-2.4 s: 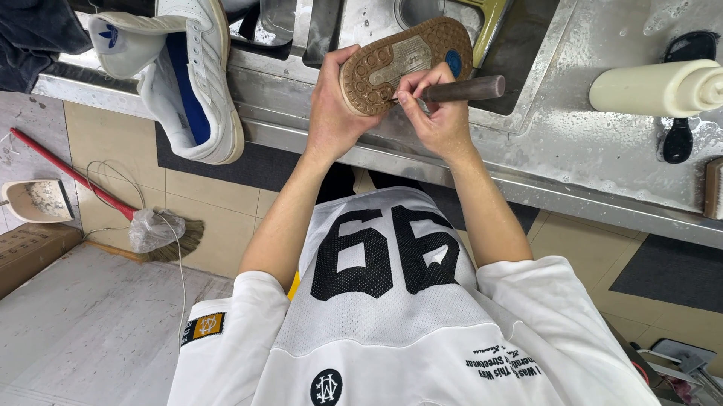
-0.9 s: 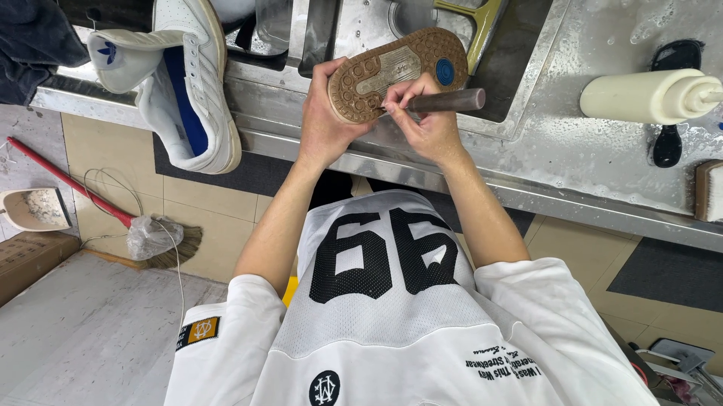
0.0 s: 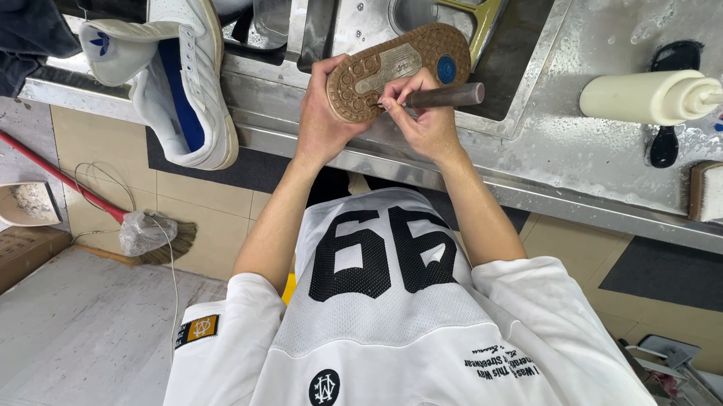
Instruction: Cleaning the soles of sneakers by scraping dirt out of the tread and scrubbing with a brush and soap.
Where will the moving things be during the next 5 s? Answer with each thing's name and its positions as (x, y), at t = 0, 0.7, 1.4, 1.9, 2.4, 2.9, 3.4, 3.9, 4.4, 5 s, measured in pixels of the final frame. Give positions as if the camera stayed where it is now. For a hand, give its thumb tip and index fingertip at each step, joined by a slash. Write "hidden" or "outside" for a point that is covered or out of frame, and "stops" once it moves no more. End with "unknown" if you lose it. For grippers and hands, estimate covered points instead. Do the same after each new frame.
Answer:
white sneaker with brown gum sole: (398, 68) (400, 72) (395, 71) outside outside (449, 38) (462, 63) (450, 65) (451, 69) (452, 82)
pointed scraping tool with brown handle: (438, 97) (453, 74) (465, 70) (541, 8) (545, 65) (492, 82) (508, 99) (502, 111) (529, 84) (554, 123)
left hand: (381, 117)/(343, 60) (385, 122)/(351, 64) (390, 120)/(351, 63) outside (405, 51)/outside (422, 94)/(398, 31) (428, 119)/(408, 63) (424, 118)/(412, 70) (422, 121)/(406, 60) (408, 131)/(382, 69)
right hand: (384, 98)/(402, 101) (398, 76)/(413, 77) (415, 48)/(429, 51) outside (500, 46)/(513, 47) (434, 68)/(448, 69) (447, 83)/(466, 83) (441, 89)/(461, 93) (455, 76)/(474, 77) (490, 101)/(505, 103)

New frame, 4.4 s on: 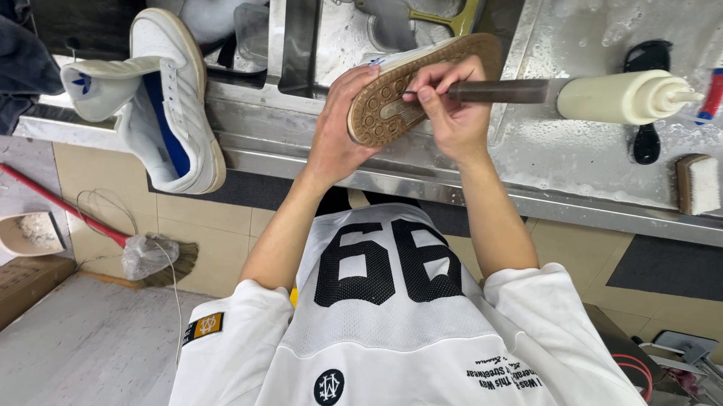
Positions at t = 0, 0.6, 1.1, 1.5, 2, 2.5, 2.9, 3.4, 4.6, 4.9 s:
white sneaker with brown gum sole: (420, 81) (421, 94) (415, 80) (411, 68) (406, 60) (406, 58) (406, 56) (385, 69) (372, 75) (371, 63)
pointed scraping tool with brown handle: (495, 91) (523, 127) (480, 133) (470, 138) (472, 126) (469, 127) (462, 139) (543, 94) (478, 57) (467, 48)
left hand: (398, 132)/(376, 75) (383, 143)/(352, 85) (389, 134)/(351, 81) (387, 125)/(347, 74) (382, 123)/(334, 74) (387, 121)/(330, 69) (383, 121)/(325, 70) (347, 145)/(290, 88) (352, 140)/(296, 86) (354, 129)/(295, 74)
right hand: (423, 88)/(441, 87) (460, 109)/(474, 110) (420, 110)/(440, 116) (415, 109)/(433, 116) (419, 95)/(436, 101) (420, 97)/(433, 102) (411, 109)/(429, 114) (497, 45)/(515, 58) (422, 25)/(435, 30) (413, 15)/(430, 27)

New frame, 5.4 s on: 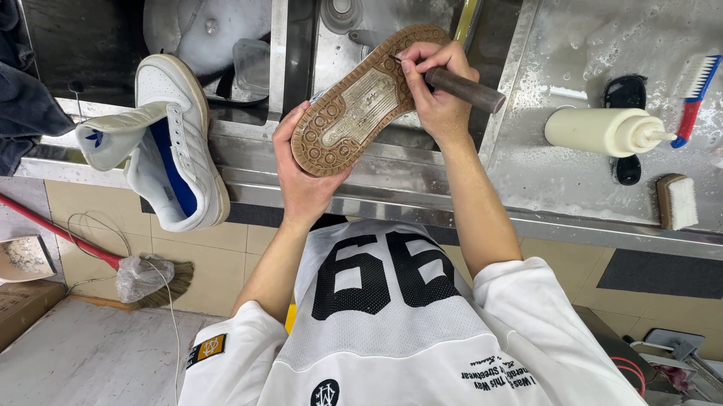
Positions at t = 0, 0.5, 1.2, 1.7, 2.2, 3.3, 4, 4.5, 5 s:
white sneaker with brown gum sole: (368, 99) (366, 45) (346, 73) (351, 126) (364, 129) (375, 129) (368, 129) (362, 138) (356, 135)
pointed scraping tool with brown handle: (458, 87) (514, 63) (537, 122) (496, 127) (498, 154) (480, 143) (557, 109) (535, 117) (510, 113)
left hand: (357, 158)/(300, 111) (371, 88)/(318, 29) (333, 128)/(278, 70) (326, 188)/(272, 145) (341, 187)/(283, 148) (352, 193)/(304, 156) (337, 197)/(281, 152) (330, 206)/(276, 162) (326, 201)/(272, 156)
right hand: (407, 59)/(421, 69) (464, 41)/(478, 47) (487, 102)/(501, 107) (436, 112)/(449, 113) (433, 136)/(455, 143) (422, 123)/(441, 129) (501, 88)/(517, 91) (474, 100)/(491, 104) (456, 94)/(471, 100)

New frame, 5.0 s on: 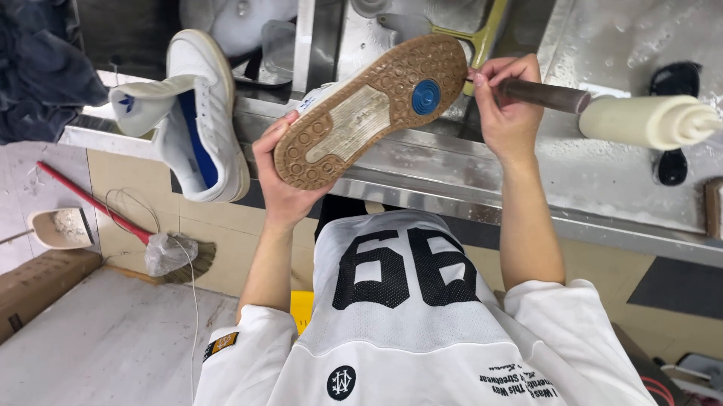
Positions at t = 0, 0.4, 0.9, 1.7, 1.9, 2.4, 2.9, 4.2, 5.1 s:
white sneaker with brown gum sole: (369, 111) (357, 100) (363, 91) (380, 80) (386, 81) outside (361, 79) (575, 125) (554, 148)
pointed scraping tool with brown handle: (537, 94) (514, 61) (441, 135) (459, 110) (470, 88) (461, 89) hidden hidden hidden
cream squeeze bottle of soap: (646, 121) (646, 121) (646, 121) (646, 121) (646, 121) (646, 121) (646, 121) outside outside
left hand: (336, 178)/(283, 128) (339, 162)/(288, 124) (354, 152)/(299, 117) (366, 141)/(317, 99) (374, 139)/(328, 94) (408, 27)/outside (382, 97)/(363, 47) (534, 173)/(497, 106) (508, 185)/(507, 118)
right hand: (479, 72)/(495, 79) (456, 38)/(470, 40) (372, 129)/(396, 131) (387, 93)/(410, 99) (407, 72)/(425, 78) (449, 88)/(458, 82) outside outside outside

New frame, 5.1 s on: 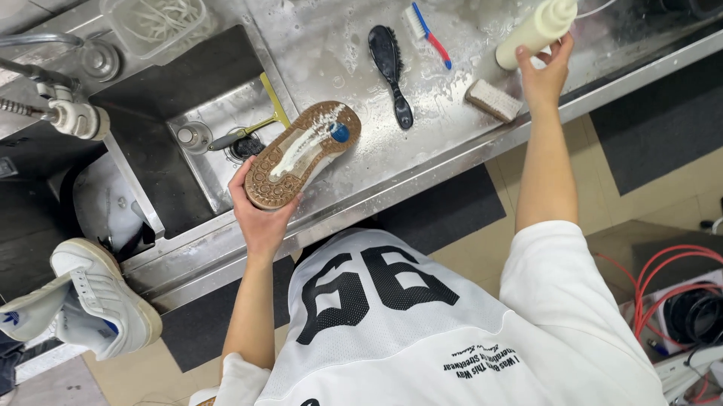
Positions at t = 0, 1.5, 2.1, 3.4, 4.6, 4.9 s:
white sneaker with brown gum sole: (303, 153) (133, 262) (130, 266) (139, 253) (296, 147) (292, 153)
cream squeeze bottle of soap: (535, 33) (551, 37) stops
wooden scrub brush with white bristles: (494, 100) (218, 160) (214, 121) hidden (320, 91) (320, 89)
left hand: (302, 193)/(249, 160) (160, 296)/(106, 279) (152, 296)/(93, 287) (163, 287)/(105, 275) (317, 199)/(263, 170) (311, 199)/(260, 170)
right hand: (520, 48)/(556, 26) (201, 145)/(202, 152) (210, 115)/(207, 113) unknown

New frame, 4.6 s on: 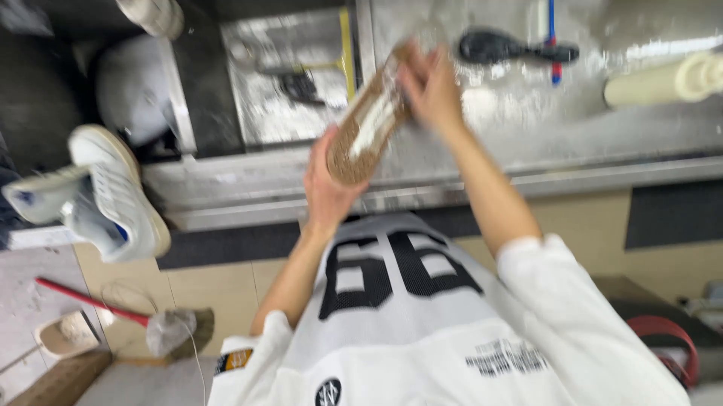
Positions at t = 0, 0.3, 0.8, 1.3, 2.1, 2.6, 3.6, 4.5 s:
white sneaker with brown gum sole: (375, 118) (368, 122) (379, 96) (372, 85) (365, 81) (370, 79) (365, 78) (361, 93)
wooden scrub brush with white bristles: (416, 62) (418, 61) (360, 84) (334, 92) (409, 67) (343, 71) (413, 73) (418, 51)
left hand: (374, 179)/(334, 132) (369, 176)/(329, 129) (361, 138)/(335, 75) (348, 125)/(336, 65) (348, 124)/(330, 54) (352, 109)/(345, 51) (359, 114)/(339, 46) (364, 131)/(340, 81)
right hand: (397, 82)/(424, 52) (402, 72)/(424, 59) (361, 98)/(349, 60) (349, 89)/(348, 60) (392, 87)/(390, 51) (348, 80)/(341, 40) (389, 88)/(389, 54) (404, 64)/(415, 37)

